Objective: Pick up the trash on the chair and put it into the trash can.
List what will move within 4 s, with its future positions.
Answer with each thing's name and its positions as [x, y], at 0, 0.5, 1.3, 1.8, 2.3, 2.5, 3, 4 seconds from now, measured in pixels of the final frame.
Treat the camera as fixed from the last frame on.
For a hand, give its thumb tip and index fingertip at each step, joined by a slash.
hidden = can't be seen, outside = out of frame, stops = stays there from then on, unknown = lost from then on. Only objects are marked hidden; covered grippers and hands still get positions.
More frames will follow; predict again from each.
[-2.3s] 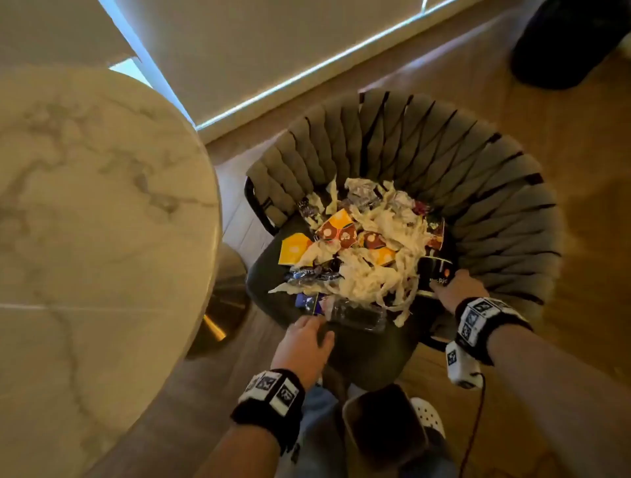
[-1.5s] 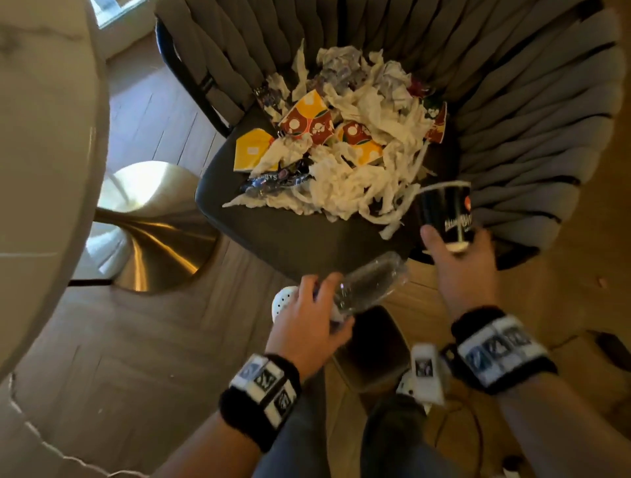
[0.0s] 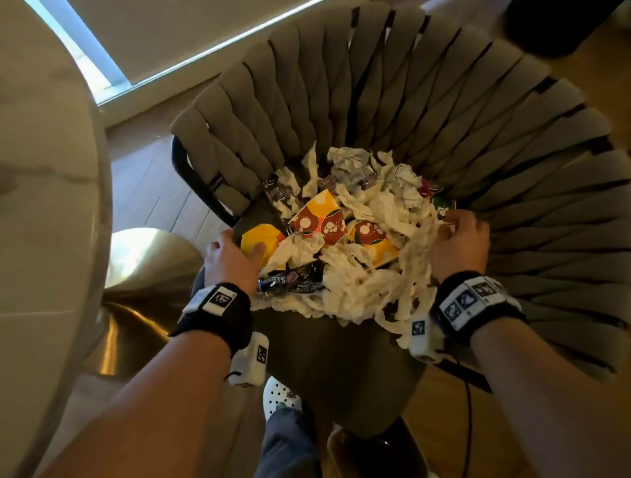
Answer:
flattened yellow paper cup: [262, 240] [247, 224] [373, 462] hidden hidden hidden hidden hidden
flattened patterned paper cup: [444, 210] [463, 207] [405, 455] hidden hidden hidden hidden hidden
dark candy bar wrapper: [292, 281] [292, 281] [292, 281] [292, 281] [316, 280] [310, 282] [339, 258] [325, 417]
large wad of white tissue: [361, 282] [361, 282] [361, 282] [361, 282] [355, 284] [377, 279] [428, 286] outside
left hand: [259, 242]/[230, 230] [250, 224]/[232, 221] outside/[365, 467] [300, 324]/[283, 301] [309, 309]/[300, 263] [297, 303]/[289, 278] [337, 277]/[314, 246] [365, 424]/[370, 438]
right hand: [446, 225]/[449, 216] [473, 207]/[471, 216] [420, 473]/[429, 456] [384, 331]/[405, 297] [348, 312]/[352, 282] [375, 297]/[378, 261] [427, 286]/[422, 261] [608, 470]/outside

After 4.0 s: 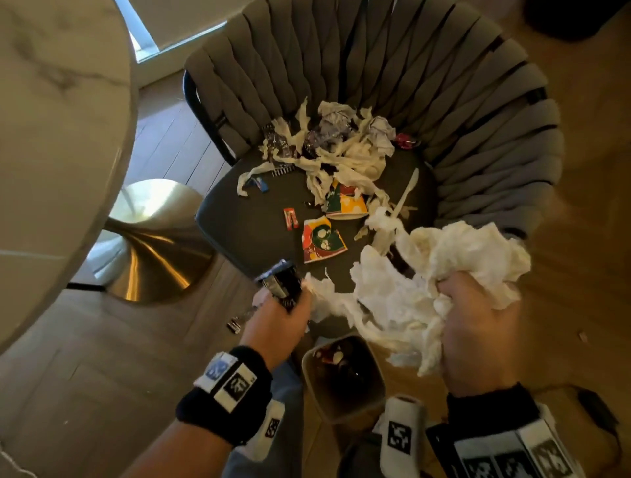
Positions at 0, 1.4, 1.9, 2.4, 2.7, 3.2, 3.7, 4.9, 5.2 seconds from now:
flattened patterned paper cup: [322, 239] [322, 239] [322, 245] [309, 232] [310, 237] [314, 292] [333, 372] [314, 334] [314, 334]
large wad of white tissue: [439, 279] [343, 372] [343, 372] [343, 372] [343, 372] [343, 372] hidden hidden hidden
white plastic knife with tissue strip: [404, 195] [404, 195] [400, 202] [398, 193] [405, 198] [392, 271] [352, 364] hidden hidden
left hand: [309, 289]/[312, 297] [310, 308]/[315, 307] [329, 250]/[313, 225] [312, 227]/[304, 209] [310, 225]/[300, 213] [314, 284]/[309, 273] [337, 374]/[326, 357] [262, 190]/[253, 171] [271, 145]/[268, 149]
right hand: [436, 271]/[442, 247] [362, 328]/[359, 335] [382, 228]/[380, 229] [382, 205]/[403, 192] [397, 201]/[406, 202] [387, 273]/[379, 278] [351, 374]/[358, 378] [326, 202]/[359, 192] [332, 211]/[358, 203]

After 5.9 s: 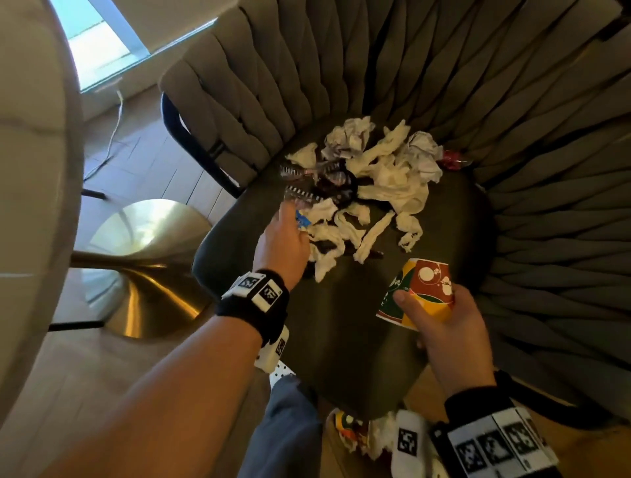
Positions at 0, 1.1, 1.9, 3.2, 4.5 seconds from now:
flattened patterned paper cup: [419, 293] [400, 439] [412, 453] [412, 453] hidden
bunch of small wrappers and tissue: [312, 217] [370, 426] [366, 448] [366, 448] hidden
crumpled black foil wrapper: [337, 185] [337, 185] [337, 185] [329, 220] [370, 429]
small wad of white tissue: [396, 183] [396, 183] [396, 183] [455, 209] [385, 409]
left hand: [305, 226]/[297, 201] [376, 455]/[354, 421] [314, 244]/[309, 228] [321, 233]/[316, 209] [365, 447]/[352, 417]
right hand: [405, 294]/[431, 281] [390, 449]/[412, 425] [383, 226]/[394, 204] [444, 228]/[453, 210] [379, 444]/[397, 418]

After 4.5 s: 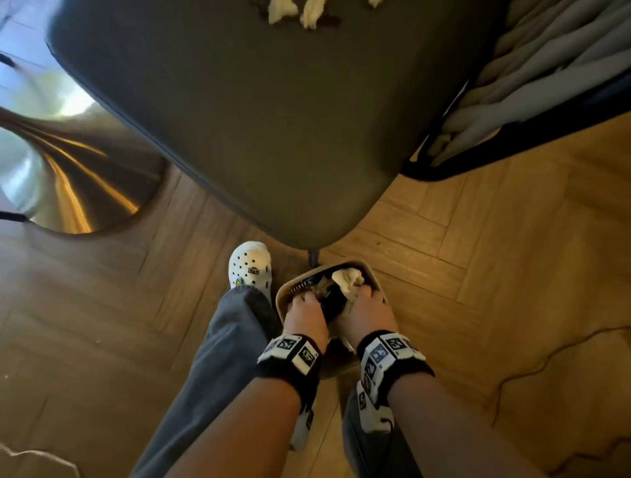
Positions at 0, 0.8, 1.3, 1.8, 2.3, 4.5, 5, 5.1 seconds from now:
left hand: [320, 320]/[307, 293] outside outside outside outside unknown
right hand: [336, 316]/[362, 292] outside outside outside outside unknown

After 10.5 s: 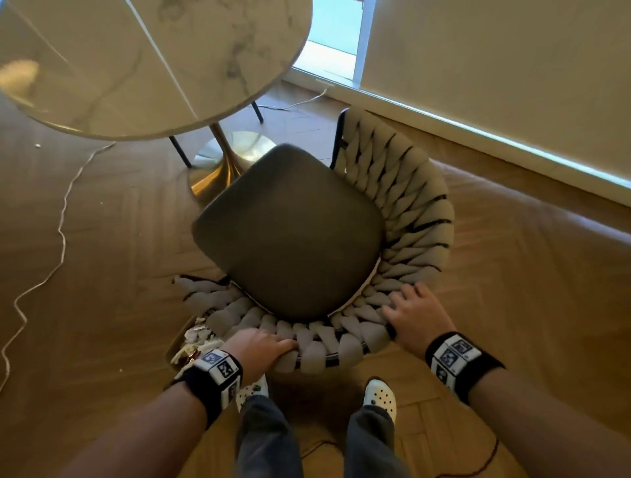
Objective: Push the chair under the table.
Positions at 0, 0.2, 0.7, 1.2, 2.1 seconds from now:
grey woven-back chair: [315, 248] [298, 245] [278, 249] [254, 247] [227, 213]
left hand: [280, 358]/[302, 338] [216, 343]/[244, 323] [261, 377]/[259, 345] [222, 352]/[227, 320] [188, 299]/[198, 275]
right hand: [397, 328]/[399, 318] [339, 347]/[343, 342] [337, 344]/[333, 314] [284, 339]/[297, 319] [243, 287]/[254, 262]

